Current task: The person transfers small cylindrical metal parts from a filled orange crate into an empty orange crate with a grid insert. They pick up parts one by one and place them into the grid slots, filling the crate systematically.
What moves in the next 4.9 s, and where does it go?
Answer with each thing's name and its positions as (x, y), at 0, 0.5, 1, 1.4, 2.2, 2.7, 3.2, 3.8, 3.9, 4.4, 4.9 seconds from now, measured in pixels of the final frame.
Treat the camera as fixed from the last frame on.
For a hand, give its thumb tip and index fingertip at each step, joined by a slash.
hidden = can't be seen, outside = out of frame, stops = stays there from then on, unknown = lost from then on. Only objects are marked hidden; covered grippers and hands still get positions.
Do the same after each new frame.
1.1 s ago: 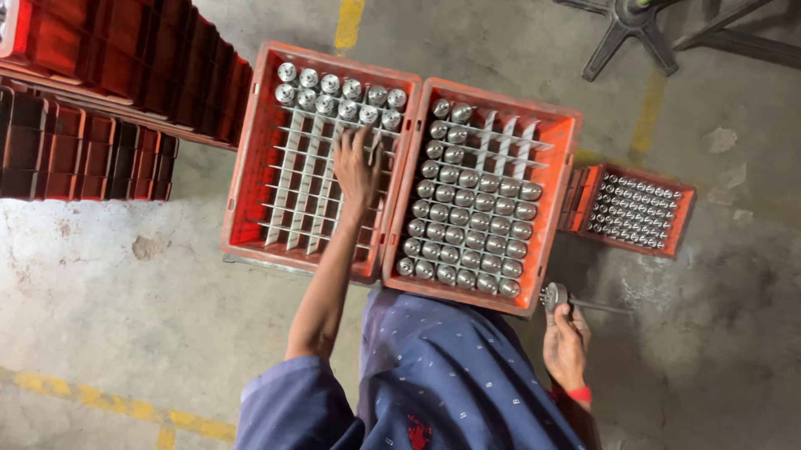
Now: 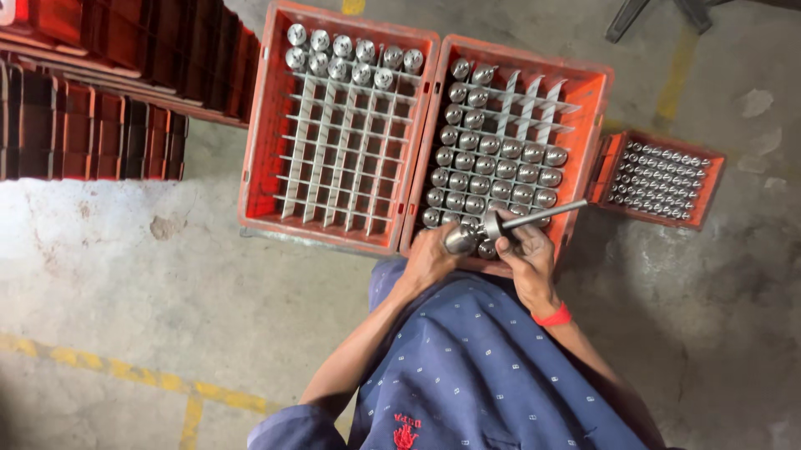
metal pin gauge with long handle: (507, 222) (519, 237) (579, 237) (569, 267) (532, 257) (503, 234) (603, 218) (572, 248) (561, 245) (526, 245) (501, 222)
domed cylindrical steel part: (461, 239) (483, 252) (495, 124) stops
domed cylindrical steel part: (413, 59) (413, 59) (413, 59) (413, 59) (398, 137) (468, 251) (484, 145) (498, 98) stops
domed cylindrical steel part: (383, 79) (383, 79) (383, 79) (383, 79) (383, 79) (383, 79) (383, 79) (383, 79) (382, 71) (388, 122) (463, 231)
left hand: (463, 253)/(460, 226) (496, 271)/(493, 247) (482, 128)/(522, 105) (411, 67)/(392, 35) (423, 153)/(416, 132) (478, 265)/(472, 246) (493, 159)/(480, 114) (401, 83)/(395, 57) (390, 75)/(376, 45) (406, 125)/(393, 108) (463, 244)/(456, 230)
right hand: (494, 243)/(499, 213) (516, 253)/(517, 225) (562, 248)/(568, 227) (554, 277)/(559, 256) (514, 267)/(517, 248) (494, 255)/(494, 220) (586, 228)/(593, 207) (556, 252)/(560, 233) (549, 254)/(554, 237) (511, 252)/(517, 234) (484, 236)/(491, 211)

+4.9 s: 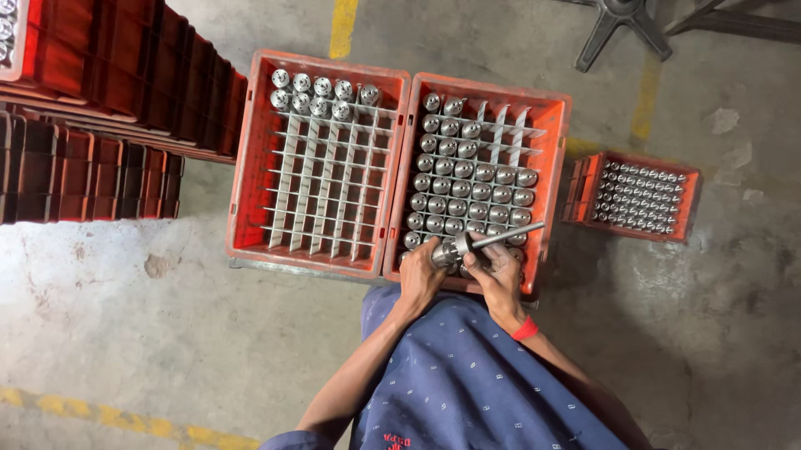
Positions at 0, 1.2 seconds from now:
metal pin gauge with long handle: (479, 243) (553, 260)
domed cylindrical steel part: (446, 254) (473, 102)
left hand: (446, 266)/(439, 253) (398, 87)/(393, 74)
right hand: (464, 257)/(470, 232) (538, 267)/(545, 252)

